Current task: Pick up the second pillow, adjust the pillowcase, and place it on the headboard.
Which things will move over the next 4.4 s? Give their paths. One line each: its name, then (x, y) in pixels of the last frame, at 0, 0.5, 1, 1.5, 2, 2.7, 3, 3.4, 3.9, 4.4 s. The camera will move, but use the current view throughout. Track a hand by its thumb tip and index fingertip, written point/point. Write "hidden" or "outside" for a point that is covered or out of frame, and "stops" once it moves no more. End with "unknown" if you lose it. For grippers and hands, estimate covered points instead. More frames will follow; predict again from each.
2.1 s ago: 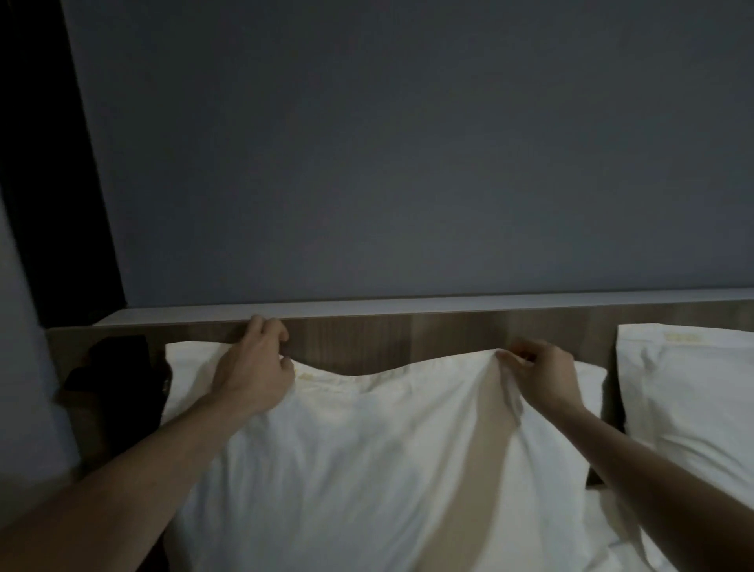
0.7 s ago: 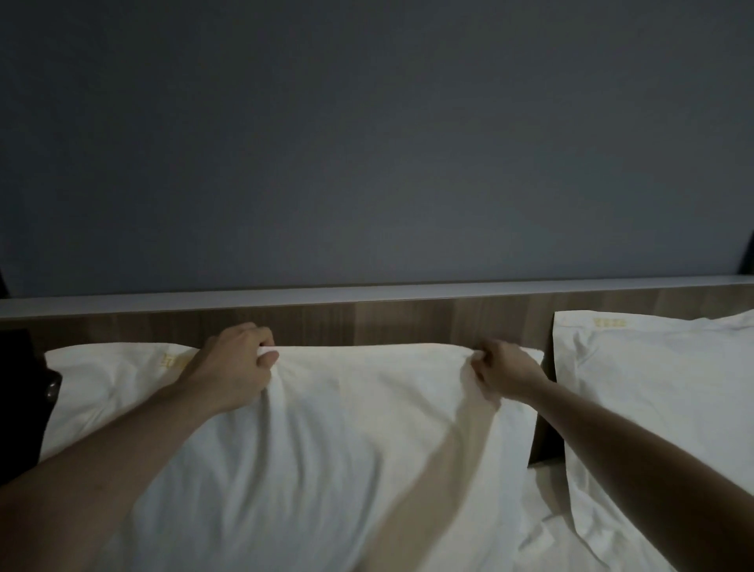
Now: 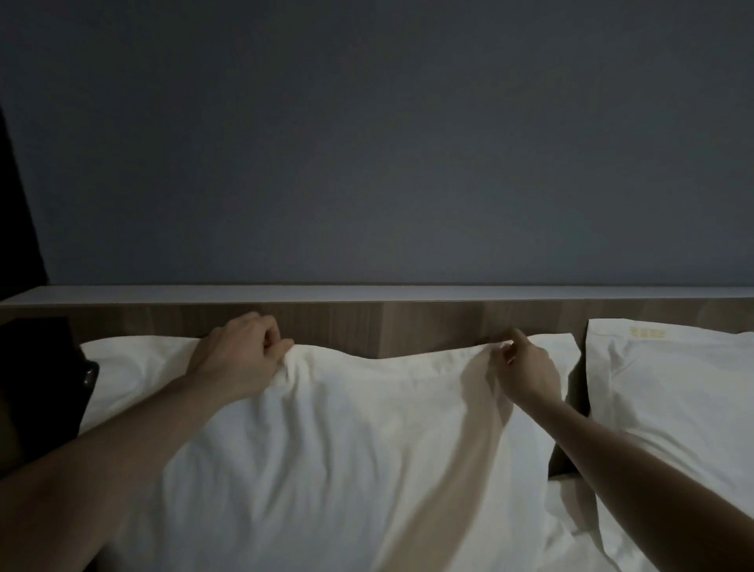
white pillow with gold lettering: (324, 460) (337, 475) (337, 470) (340, 464) (334, 484) (327, 490) (337, 493) (343, 501) (348, 504) (340, 485)
left hand: (290, 337)/(274, 349) (208, 358)/(212, 343) (215, 373)/(208, 337) (190, 351)/(181, 351) (206, 412)/(185, 375) (188, 497)/(151, 498) (169, 505)/(147, 509) (200, 490)/(146, 490) (248, 401)/(236, 374) (197, 358)/(206, 357)
right hand: (501, 347)/(499, 343) (426, 364)/(428, 361) (440, 335)/(443, 343) (447, 331)/(450, 343) (464, 391)/(479, 374) (525, 461)/(520, 484) (561, 438)/(549, 461) (547, 458)/(544, 477) (478, 390)/(483, 375) (470, 354)/(464, 370)

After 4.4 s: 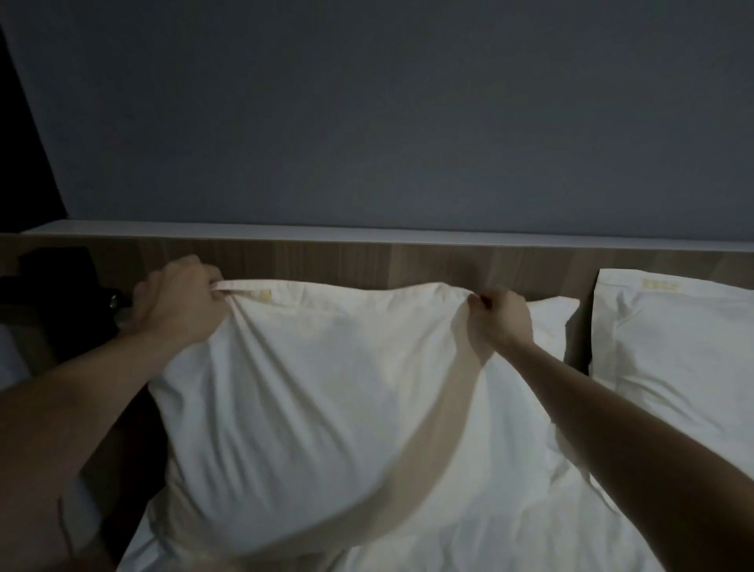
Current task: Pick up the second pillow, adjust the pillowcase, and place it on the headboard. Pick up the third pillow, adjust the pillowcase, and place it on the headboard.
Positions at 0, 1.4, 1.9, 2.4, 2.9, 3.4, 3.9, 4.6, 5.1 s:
white pillow with gold lettering: (348, 413) (353, 421) (331, 401) stops
left hand: (212, 291)/(220, 291) (298, 436)/(286, 365) (291, 491)/(287, 418) outside outside outside outside unknown
right hand: (476, 299)/(469, 313) (481, 383)/(504, 355) (481, 443)/(509, 419) outside outside outside unknown

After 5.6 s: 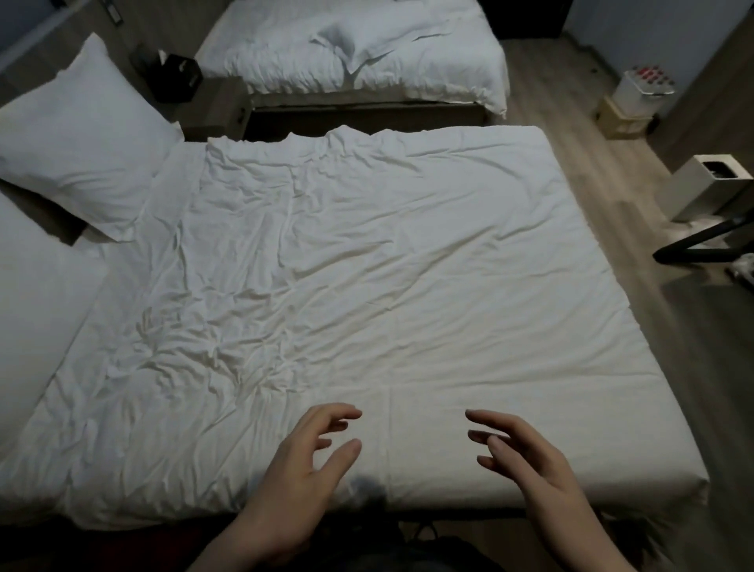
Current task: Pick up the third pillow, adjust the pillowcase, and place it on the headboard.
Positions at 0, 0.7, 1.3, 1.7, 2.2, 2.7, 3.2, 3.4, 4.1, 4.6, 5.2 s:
left hand: (353, 440)/(361, 410) (545, 434)/(548, 407) (721, 472)/(728, 444) outside/(735, 395) outside outside outside outside (735, 57)/(728, 51) (649, 8)/(643, 7) outside
right hand: (494, 442)/(470, 421) (666, 453)/(645, 439) outside outside outside outside outside outside outside (687, 6)/(678, 4) outside

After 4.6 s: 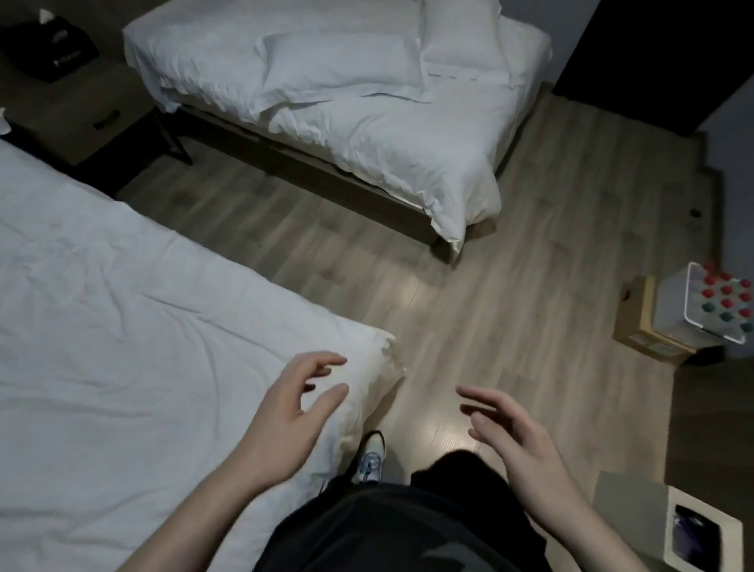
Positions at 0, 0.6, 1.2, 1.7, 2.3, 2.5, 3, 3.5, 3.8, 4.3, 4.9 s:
plain white pillow: (342, 67) (342, 67) (342, 67) (342, 67) (342, 67) (342, 67) (342, 67) (342, 67) (342, 67) (342, 69) (341, 18)
left hand: (339, 383)/(345, 363) (454, 181)/(452, 172) (462, 72)/(454, 75) (449, 33)/(439, 42) (349, 15)/(345, 21) outside/(317, 1) outside (283, 19)/(283, 22) (280, 57)/(269, 66) (279, 81)/(270, 91) outside/(243, 6)
right hand: (472, 419)/(459, 395) (548, 176)/(534, 169) (537, 76)/(528, 75) (499, 41)/(492, 33) (412, 19)/(403, 7) (394, 9)/(386, 2) outside (352, 15)/(349, 13) (346, 47)/(347, 50) (358, 69)/(364, 88) outside

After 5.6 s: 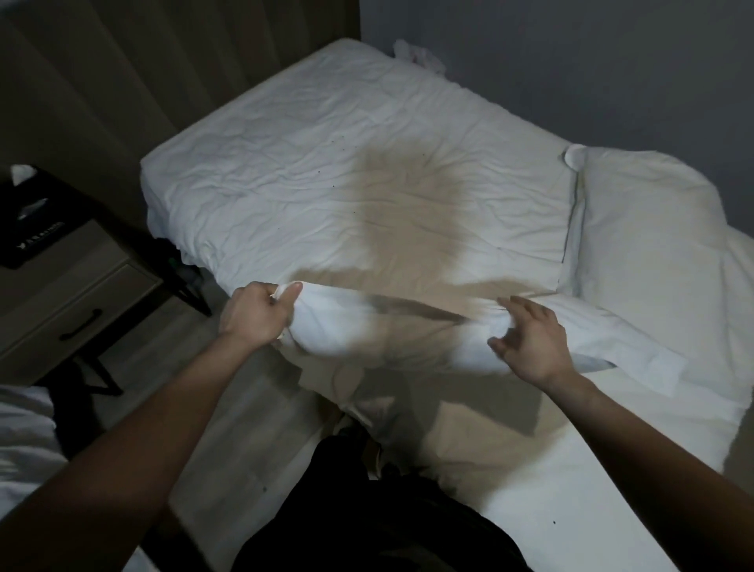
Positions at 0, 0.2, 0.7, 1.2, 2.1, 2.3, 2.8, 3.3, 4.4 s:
plain white pillow: (442, 336) (437, 338) (386, 331) (221, 287) (117, 158) (135, 142) (150, 154) (166, 151) (134, 84)
left hand: (299, 283)/(280, 316) (293, 287)/(259, 321) (209, 300)/(199, 329) (5, 293)/(12, 332) outside outside (13, 114)/(29, 144) (29, 106)/(47, 136) outside/(1, 66)
right hand: (493, 340)/(502, 305) (518, 328)/(502, 314) (464, 266)/(457, 280) (277, 208)/(284, 226) (143, 60)/(146, 72) (159, 59)/(161, 69) (163, 75)/(178, 90) (183, 79)/(197, 88) outside

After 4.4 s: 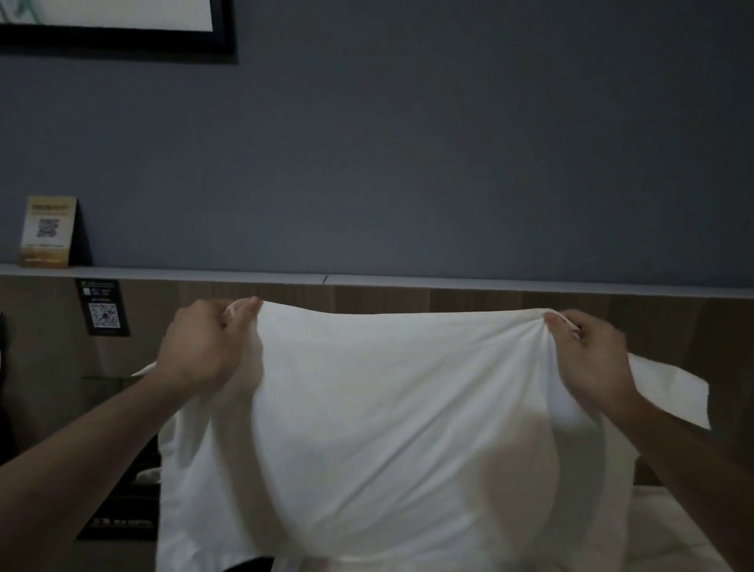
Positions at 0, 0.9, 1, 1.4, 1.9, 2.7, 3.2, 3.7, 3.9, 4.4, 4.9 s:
plain white pillow: (401, 436) (435, 420) (438, 412) (435, 424) (433, 434) (434, 437) (439, 441) (451, 423) (445, 427) (442, 427) (442, 436)
left hand: (255, 297)/(244, 336) (313, 307)/(297, 326) (318, 293)/(305, 310) (312, 311)/(311, 314) (358, 362)/(357, 334) (350, 359)/(346, 328) (321, 337)/(318, 324) (336, 302)/(330, 311) (338, 307)/(331, 316) (324, 321)/(311, 306) (299, 438)/(279, 433)
right hand: (554, 314)/(545, 331) (544, 319)/(545, 335) (552, 309)/(548, 323) (546, 336)/(543, 329) (584, 370)/(598, 351) (581, 347)/(590, 331) (542, 344)/(543, 334) (572, 316)/(568, 323) (564, 323)/(562, 329) (562, 347)/(575, 330) (627, 442)/(639, 459)

